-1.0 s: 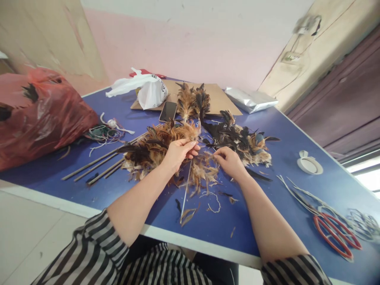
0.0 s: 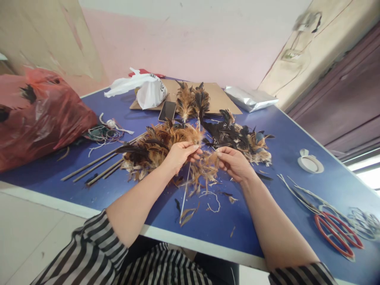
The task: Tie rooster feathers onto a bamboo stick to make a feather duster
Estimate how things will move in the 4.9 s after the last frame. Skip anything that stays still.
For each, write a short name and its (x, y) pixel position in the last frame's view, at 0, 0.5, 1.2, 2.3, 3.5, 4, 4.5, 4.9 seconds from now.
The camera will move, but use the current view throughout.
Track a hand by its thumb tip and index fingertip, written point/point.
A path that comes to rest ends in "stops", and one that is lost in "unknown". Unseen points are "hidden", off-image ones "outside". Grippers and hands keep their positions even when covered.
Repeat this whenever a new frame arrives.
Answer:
bunch of light brown feathers: (195, 136) (202, 143) (205, 151) (185, 129) (196, 139) (204, 151) (203, 151) (200, 147)
left hand: (201, 147)/(201, 149) (205, 154)/(206, 157) (207, 162)/(204, 166) (191, 138)/(191, 141) (200, 150)/(201, 151) (206, 161)/(205, 165) (206, 162)/(203, 165) (204, 156)/(201, 159)
right hand: (217, 153)/(218, 154) (212, 160)/(209, 160) (211, 161)/(208, 161) (220, 155)/(218, 154) (215, 163)/(216, 168) (214, 163)/(216, 168) (212, 159)/(213, 163) (208, 158)/(207, 158)

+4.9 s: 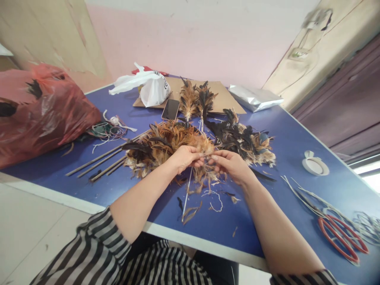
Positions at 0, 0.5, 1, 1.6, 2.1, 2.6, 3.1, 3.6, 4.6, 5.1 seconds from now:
bunch of light brown feathers: (204, 146) (206, 146) (206, 146) (206, 140) (190, 131) (197, 135) (202, 143) (204, 141) (193, 134) (194, 134)
left hand: (208, 155)/(204, 158) (209, 158)/(207, 160) (208, 159)/(208, 159) (205, 152)/(207, 154) (195, 140)/(198, 139) (202, 146)/(204, 146) (204, 154)/(206, 155) (209, 152)/(210, 153) (198, 143)/(200, 144) (199, 144)/(201, 145)
right hand: (212, 157)/(210, 157) (206, 156)/(209, 158) (208, 156)/(211, 157) (217, 151)/(215, 151) (216, 156)/(215, 155) (225, 156)/(222, 158) (221, 157)/(218, 155) (212, 152)/(211, 155) (221, 155)/(218, 152) (225, 151)/(222, 151)

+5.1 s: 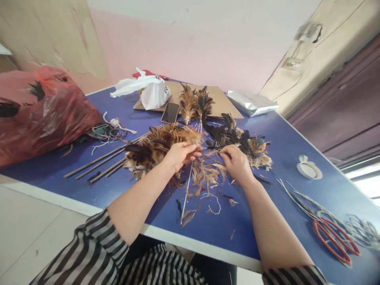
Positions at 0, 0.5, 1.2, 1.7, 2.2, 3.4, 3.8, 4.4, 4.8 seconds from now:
bunch of light brown feathers: (194, 138) (201, 145) (204, 142) (206, 148) (212, 147) (199, 143) (207, 149) stops
left hand: (198, 147)/(200, 148) (205, 156)/(207, 157) (207, 153)/(209, 155) (208, 159)/(210, 160) (208, 159)/(212, 161) (205, 153)/(208, 152) (212, 159)/(214, 161) stops
right hand: (223, 154)/(220, 155) (221, 156)/(219, 157) (211, 155)/(210, 156) (211, 157)/(212, 156) (211, 158)/(213, 155) (209, 162)/(217, 145) (209, 162)/(214, 148) stops

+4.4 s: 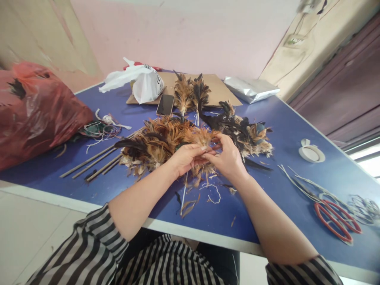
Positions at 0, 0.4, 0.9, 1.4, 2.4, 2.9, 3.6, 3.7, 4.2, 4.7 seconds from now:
bunch of light brown feathers: (203, 140) (205, 139) (192, 127) (203, 134) (209, 140) (210, 142) (211, 143) (214, 145) (218, 151) (218, 153)
short white string: (213, 192) (213, 192) (213, 192) (214, 196) (226, 160) (221, 166) (224, 160) (226, 159) (224, 168) (229, 166)
left hand: (209, 149)/(212, 150) (209, 149)/(211, 151) (197, 135)/(200, 138) (207, 145)/(209, 148) (212, 154)/(217, 154) (212, 155)/(218, 155) (212, 156)/(218, 156) (214, 159)/(221, 159) (217, 165)/(223, 166) (218, 167)/(222, 168)
right hand: (206, 154)/(211, 137) (207, 154)/(212, 138) (216, 176)/(214, 179) (223, 191)/(221, 195) (230, 163)/(232, 166) (221, 165)/(221, 167) (225, 165)/(224, 165) (228, 164)/(227, 164) (225, 166)/(224, 165) (236, 163)/(236, 164)

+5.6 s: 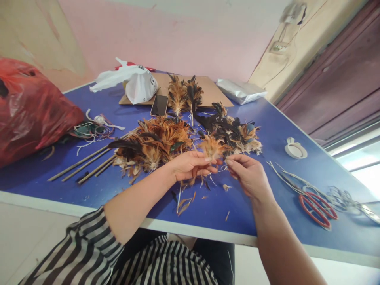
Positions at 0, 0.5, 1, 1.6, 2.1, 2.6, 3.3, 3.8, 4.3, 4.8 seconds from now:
bunch of light brown feathers: (212, 149) (205, 143) (202, 140) (208, 149) (211, 151) (208, 153) (213, 167) (227, 159) (213, 146) (228, 172)
short white string: (223, 168) (213, 172) (213, 171) (212, 174) (212, 174) (210, 175) (212, 178) (213, 172) (205, 173) (213, 177)
left hand: (212, 162)/(217, 162) (206, 154)/(211, 156) (202, 151)/(207, 152) (209, 160)/(213, 162) (212, 164)/(212, 166) (209, 164)/(207, 169) (213, 171)/(209, 178) (218, 166)/(214, 173) (204, 156)/(206, 163) (215, 170)/(215, 179)
right hand: (227, 161)/(226, 162) (218, 155)/(213, 149) (227, 155)/(225, 157) (216, 160)/(213, 160) (218, 161)/(212, 162) (214, 164)/(210, 166) (215, 162)/(211, 164) (219, 160)/(219, 164) (210, 165)/(204, 167) (220, 163)/(219, 167)

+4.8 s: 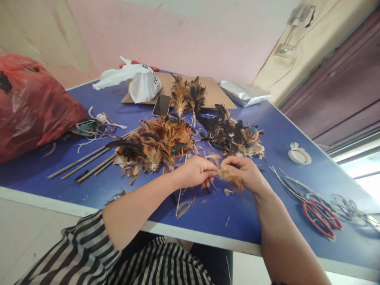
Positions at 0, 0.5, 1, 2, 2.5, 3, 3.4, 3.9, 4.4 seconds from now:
bunch of light brown feathers: (230, 176) (216, 151) (227, 155) (211, 162) (209, 164) (211, 162) stops
short white string: (214, 180) (205, 174) (212, 178) stops
left hand: (217, 174)/(216, 182) (206, 164)/(205, 171) (217, 164)/(217, 170) (213, 167)/(213, 170) (208, 173)/(203, 177) (210, 158)/(210, 162) (213, 164)/(214, 163) (212, 162)/(209, 158) (209, 158)/(208, 156)
right hand: (222, 166)/(221, 170) (210, 169)/(205, 170) (219, 163)/(218, 167) (216, 167)/(213, 170) (215, 168)/(212, 172) (214, 165)/(216, 169) (214, 164)/(217, 168) (215, 161)/(217, 164) (219, 160)/(219, 162)

